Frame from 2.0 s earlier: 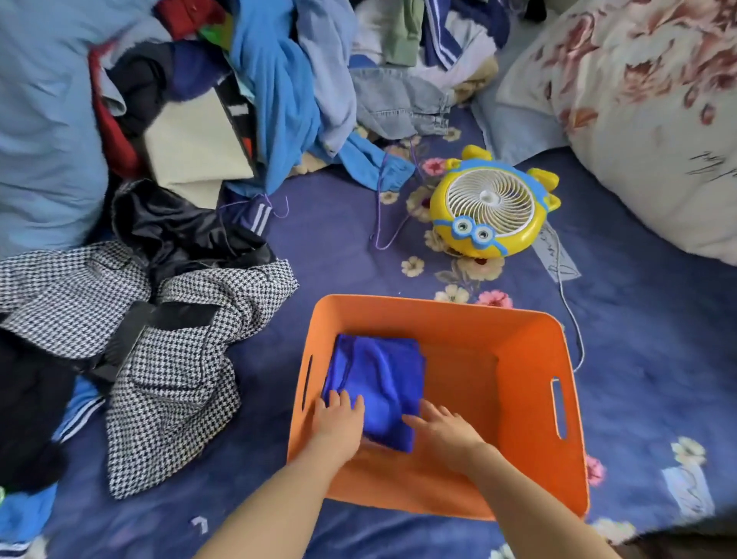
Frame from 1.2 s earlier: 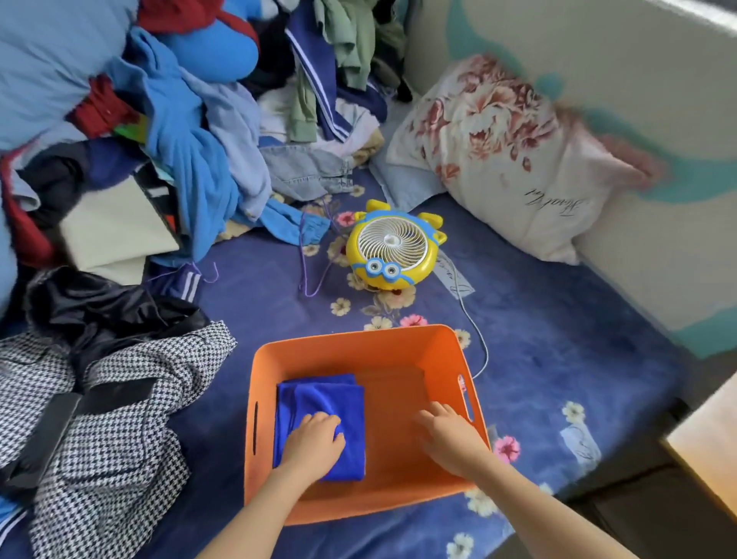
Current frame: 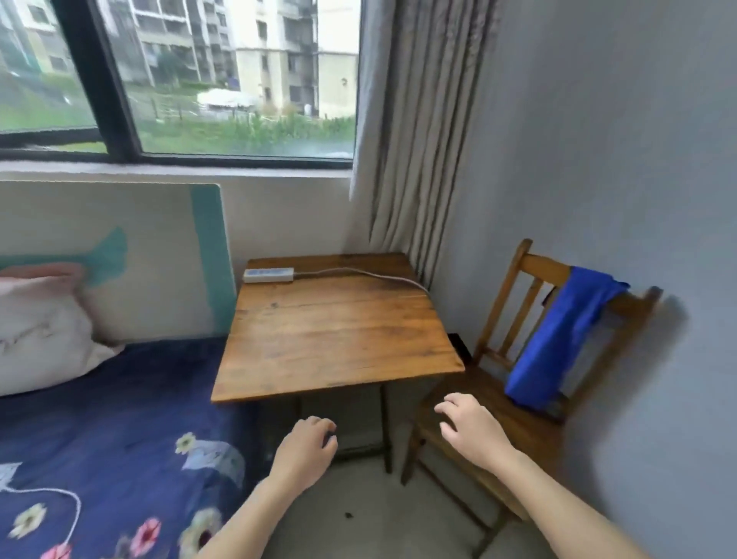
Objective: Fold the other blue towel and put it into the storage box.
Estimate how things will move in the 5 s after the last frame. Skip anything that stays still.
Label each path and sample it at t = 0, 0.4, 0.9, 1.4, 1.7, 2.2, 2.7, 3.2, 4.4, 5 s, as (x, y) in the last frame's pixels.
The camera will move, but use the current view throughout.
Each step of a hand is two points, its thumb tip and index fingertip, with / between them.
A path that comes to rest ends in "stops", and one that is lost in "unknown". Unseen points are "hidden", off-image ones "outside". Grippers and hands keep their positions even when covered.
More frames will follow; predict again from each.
blue towel: (562, 334) (562, 334) (562, 334) (562, 334) (562, 334) (565, 336) (569, 328) (559, 399) (598, 397) (536, 378)
left hand: (335, 427)/(338, 419) (444, 402)/(447, 395) (505, 297)/(508, 293) (565, 289)/(569, 281) (602, 282)/(597, 268) (595, 271)/(578, 271) (561, 281)/(568, 280) (514, 328)/(518, 328) (589, 358)/(584, 333) (597, 295)/(601, 300)
right hand: (440, 415)/(431, 398) (577, 428)/(566, 413) (635, 331)/(631, 324) (650, 321)/(645, 316) (649, 287)/(639, 280) (629, 284)/(619, 281) (655, 293)/(645, 288) (686, 360)/(675, 354) (646, 320)/(660, 307) (617, 308)/(614, 291)

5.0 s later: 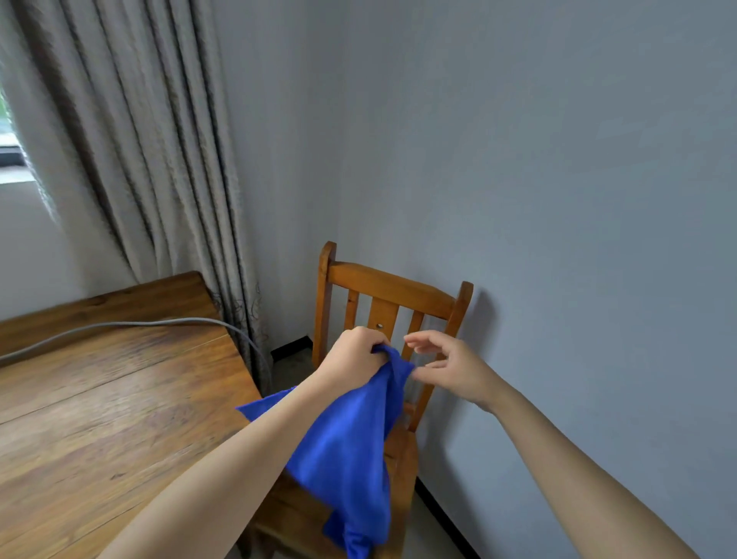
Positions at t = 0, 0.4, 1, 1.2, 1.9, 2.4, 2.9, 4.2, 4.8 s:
blue towel: (349, 447) (361, 454) (397, 396) (390, 385) (401, 374) (383, 435) (362, 414) (347, 503) (339, 514)
left hand: (383, 343)/(390, 346) (374, 351)/(380, 353) (326, 365)/(336, 363) (316, 324)/(325, 311) (271, 318)/(291, 296) (299, 317)/(297, 304) (330, 305)/(331, 303) (277, 557)/(291, 547) outside
right hand: (405, 368)/(399, 340) (385, 367)/(391, 361) (524, 271)/(520, 274) (549, 266)/(544, 269) (666, 271)/(686, 260) (522, 325)/(516, 317) (471, 339)/(469, 340) (439, 544)/outside outside

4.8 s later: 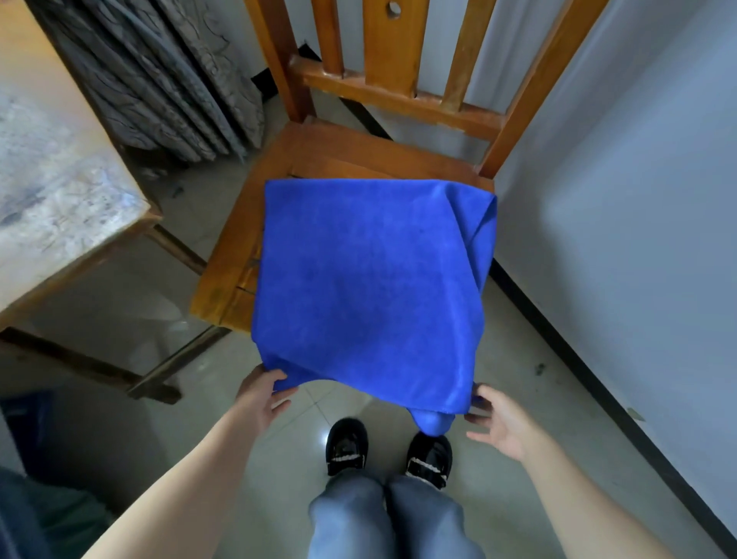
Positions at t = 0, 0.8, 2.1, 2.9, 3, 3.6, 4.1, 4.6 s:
blue towel: (371, 290) (367, 306) (366, 286) (369, 295) (372, 297) (354, 290) (358, 293) (366, 304)
left hand: (285, 375)/(283, 361) (266, 387)/(269, 380) (246, 361)/(250, 358) (264, 381)/(286, 372) (268, 372)/(291, 365) (238, 375)/(260, 376) (276, 405)/(272, 410) (232, 426)/(228, 423)
right hand: (468, 391)/(461, 391) (468, 399)/(478, 404) (479, 379)/(483, 377) (491, 398)/(488, 399) (498, 396)/(497, 396) (533, 336)/(525, 329) (507, 332)/(504, 328) (540, 339)/(544, 339)

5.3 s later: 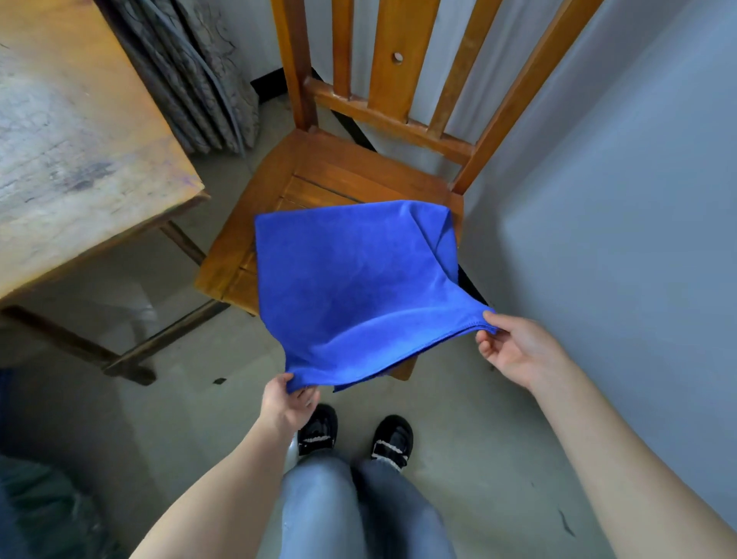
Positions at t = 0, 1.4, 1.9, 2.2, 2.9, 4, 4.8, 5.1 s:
blue towel: (359, 288) (373, 167) (350, 78) (356, 232) (344, 313) (352, 302) (362, 273) (336, 260)
left hand: (296, 377)/(307, 371) (112, 94)/(113, 72) outside (115, 236)/(128, 230) (211, 299)/(212, 298) (253, 314)/(258, 312) (285, 326)/(292, 304) (278, 283)/(291, 289)
right hand: (477, 317)/(482, 319) (623, 124)/(640, 100) (675, 21)/outside (584, 244)/(596, 235) (472, 310)/(467, 299) (440, 301)/(442, 312) (440, 273)/(441, 268) (296, 282)/(300, 275)

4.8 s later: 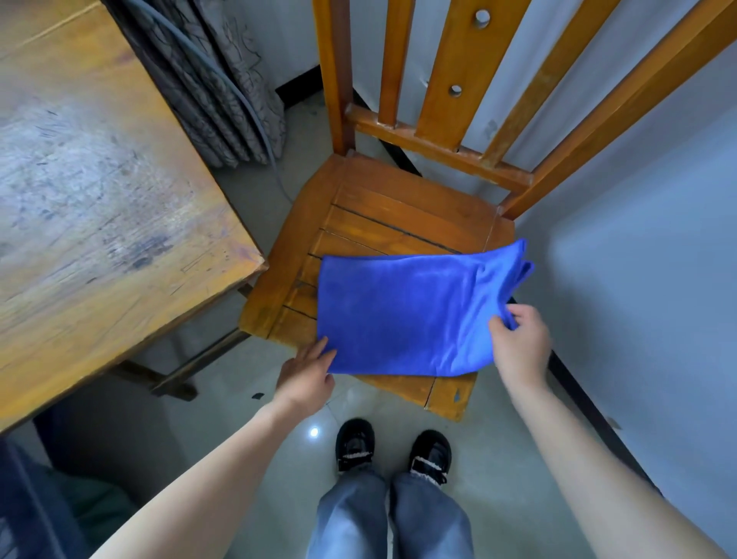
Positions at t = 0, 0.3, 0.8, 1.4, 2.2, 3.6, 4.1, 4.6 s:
blue towel: (409, 313) (381, 301) (372, 309) (363, 309) (357, 353) hidden hidden hidden
left hand: (329, 368)/(334, 341) (321, 325)/(333, 327) (344, 337)/(343, 344) (341, 418)/(338, 374) (320, 417)/(329, 383) unknown
right hand: (496, 318)/(498, 312) (343, 331)/(345, 319) (412, 342)/(413, 322) (422, 409)/(398, 359) (411, 383)/(390, 364) unknown

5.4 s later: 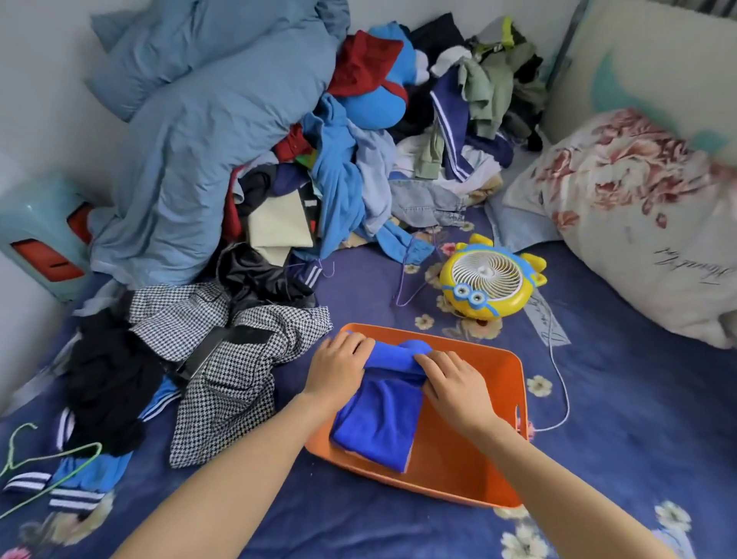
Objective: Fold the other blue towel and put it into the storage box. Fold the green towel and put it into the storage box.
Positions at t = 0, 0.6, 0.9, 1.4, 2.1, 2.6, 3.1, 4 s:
left hand: (353, 368)/(364, 358) (358, 433)/(371, 413) (364, 438)/(370, 423) (345, 407)/(346, 402) outside unknown
right hand: (428, 377)/(419, 355) (401, 429)/(392, 406) (404, 437)/(396, 415) (416, 402)/(409, 385) (349, 504)/(318, 484) unknown

